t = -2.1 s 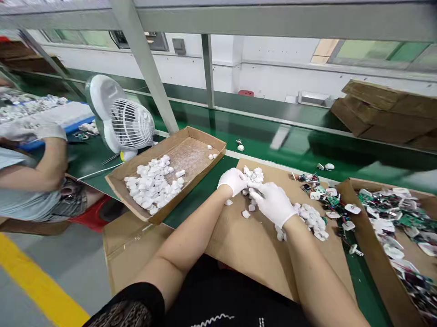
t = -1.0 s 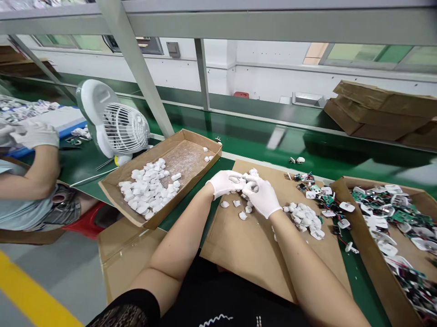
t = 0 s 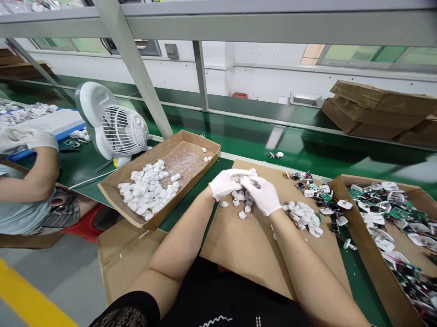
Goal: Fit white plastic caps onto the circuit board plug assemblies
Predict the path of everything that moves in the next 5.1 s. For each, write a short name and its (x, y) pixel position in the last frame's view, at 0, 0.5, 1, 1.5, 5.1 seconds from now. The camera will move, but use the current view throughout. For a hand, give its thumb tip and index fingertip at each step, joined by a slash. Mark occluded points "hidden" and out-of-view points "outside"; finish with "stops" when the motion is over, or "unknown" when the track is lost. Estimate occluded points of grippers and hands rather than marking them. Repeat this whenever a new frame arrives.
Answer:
left hand: (246, 186)/(250, 175) (247, 184)/(247, 178) (240, 176)/(239, 169) (246, 176)/(243, 167) (244, 158)/(247, 166)
right hand: (245, 181)/(243, 180) (253, 179)/(247, 182) (250, 179)/(254, 168) (252, 177)/(255, 172) (246, 168)/(243, 165)

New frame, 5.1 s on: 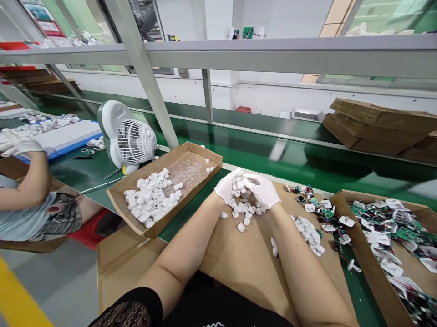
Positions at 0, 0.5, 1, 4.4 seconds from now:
right hand: (246, 179)/(243, 176) (242, 182)/(240, 180) (251, 176)/(247, 172) (244, 189)/(244, 184)

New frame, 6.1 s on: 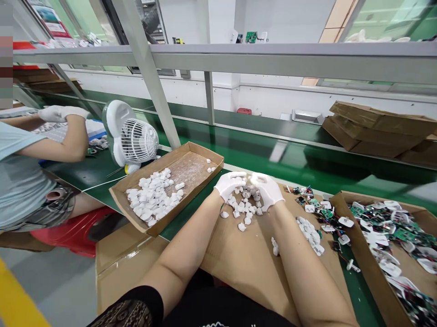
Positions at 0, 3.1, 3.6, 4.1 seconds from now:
bunch of white plastic caps: (310, 234) (310, 234) (310, 234) (298, 232)
left hand: (245, 181)/(246, 175) (241, 173)/(242, 170) (244, 171)/(247, 168) (268, 217)/(270, 212)
right hand: (250, 179)/(249, 176) (250, 177)/(250, 170) (291, 196)/(288, 184) (299, 236)/(298, 219)

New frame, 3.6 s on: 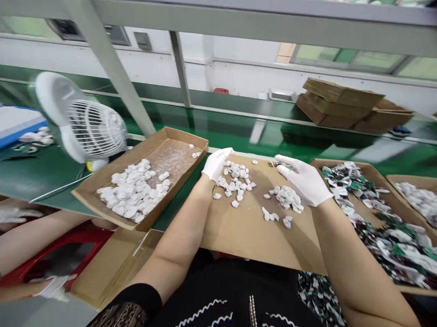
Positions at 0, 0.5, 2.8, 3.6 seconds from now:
bunch of white plastic caps: (236, 180) (235, 177) (242, 174) (242, 174)
bunch of white plastic caps: (287, 198) (284, 200) (290, 193) (298, 196)
left hand: (232, 151)/(235, 149) (258, 192)/(259, 187) unknown
right hand: (279, 168)/(275, 158) (285, 202)/(283, 188) (284, 184)/(279, 180) (295, 185)/(289, 183)

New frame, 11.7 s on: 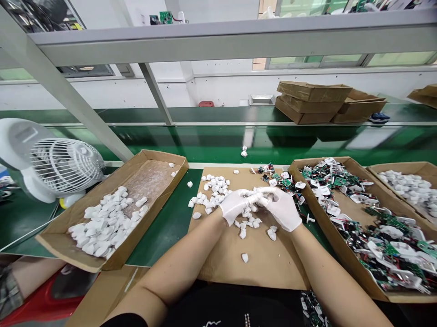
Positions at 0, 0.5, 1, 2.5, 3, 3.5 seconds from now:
right hand: (257, 197)/(258, 191) (260, 193)/(258, 184) (263, 193)/(261, 182) (260, 193)/(256, 189) (266, 186)/(263, 179) unknown

